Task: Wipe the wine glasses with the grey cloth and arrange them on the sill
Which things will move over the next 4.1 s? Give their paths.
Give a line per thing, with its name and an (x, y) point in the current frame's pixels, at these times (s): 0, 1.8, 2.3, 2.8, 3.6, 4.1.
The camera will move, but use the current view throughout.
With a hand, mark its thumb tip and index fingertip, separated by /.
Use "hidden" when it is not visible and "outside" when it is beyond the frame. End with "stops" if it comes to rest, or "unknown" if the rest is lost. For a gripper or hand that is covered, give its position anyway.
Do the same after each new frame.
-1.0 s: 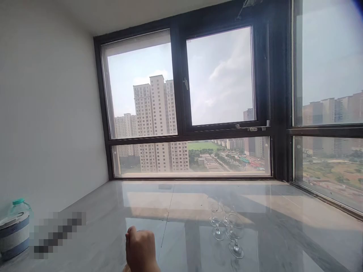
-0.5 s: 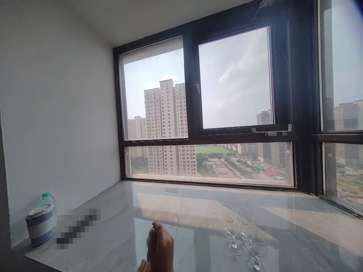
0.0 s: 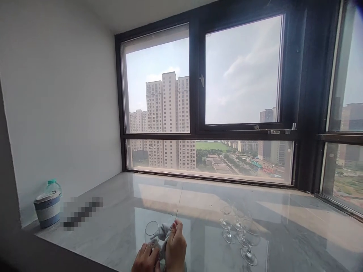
grey cloth: (164, 238) outside outside outside stops
clear wine glass: (152, 236) hidden hidden (198, 222) (217, 224) (213, 223)
right hand: (175, 226)/(174, 223) outside/(295, 269) outside/(295, 269) outside/(293, 269) outside/(296, 271) outside

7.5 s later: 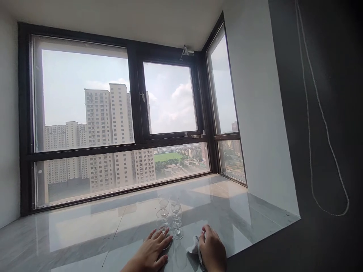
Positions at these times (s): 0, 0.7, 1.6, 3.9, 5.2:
clear wine glass: (163, 221) (161, 219) (148, 219) (81, 233) (73, 239)
clear wine glass: hidden (163, 212) (148, 212) (85, 224) (84, 225)
left hand: (168, 261)/(175, 237) (169, 258)/(173, 237) (157, 250)/(157, 235) (90, 254)/(90, 241) (77, 266)/(80, 249)

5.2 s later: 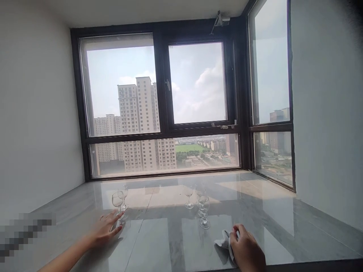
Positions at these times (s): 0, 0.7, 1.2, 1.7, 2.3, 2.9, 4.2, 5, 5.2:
clear wine glass: (204, 214) (204, 214) (204, 214) (201, 211) (195, 208) (170, 204) (130, 203) stops
clear wine glass: (202, 204) (202, 204) (202, 204) (202, 202) (198, 201) (175, 199) (135, 196) stops
left hand: (122, 225)/(123, 213) (197, 249)/(195, 230) (216, 234)/(209, 219) (215, 228)/(208, 214) (208, 229)/(203, 215) (182, 232)/(179, 215) (142, 216)/(138, 208) (139, 216)/(136, 208) (139, 217)/(136, 208)

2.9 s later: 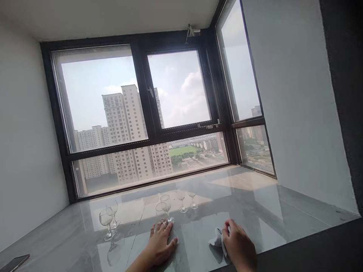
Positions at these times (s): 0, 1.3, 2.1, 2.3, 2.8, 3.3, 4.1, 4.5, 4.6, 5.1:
clear wine glass: (162, 212) (120, 219) (118, 219) stops
clear wine glass: (167, 206) (125, 211) stops
left hand: (177, 239)/(173, 222) (135, 231)/(130, 223) (132, 232)/(128, 224) (131, 232)/(128, 223) (128, 235)/(127, 225) (125, 239)/(125, 228) (173, 244)/(172, 229) (202, 219)/(196, 209) (202, 217)/(195, 207) (194, 213)/(188, 206)

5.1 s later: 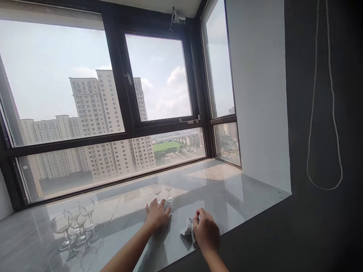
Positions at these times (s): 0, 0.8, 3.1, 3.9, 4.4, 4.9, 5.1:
clear wine glass: (157, 193) (164, 195) (163, 194) (160, 196) (161, 198) (165, 197) (164, 197)
left hand: (169, 207)/(164, 201) (171, 213)/(172, 206) (172, 203)/(172, 198) (169, 211)/(169, 204) (170, 215)/(170, 204) (176, 214)/(176, 202) (177, 213)/(177, 200)

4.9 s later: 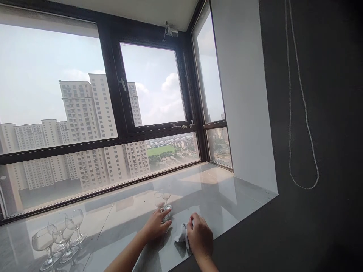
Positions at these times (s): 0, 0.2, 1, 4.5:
clear wine glass: (159, 204) (159, 204) (146, 214) (42, 252)
clear wine glass: (166, 199) (166, 200) (154, 206) (64, 243)
left hand: (170, 222)/(171, 209) (171, 220)/(171, 207) (154, 236)/(159, 219) (54, 271)/outside

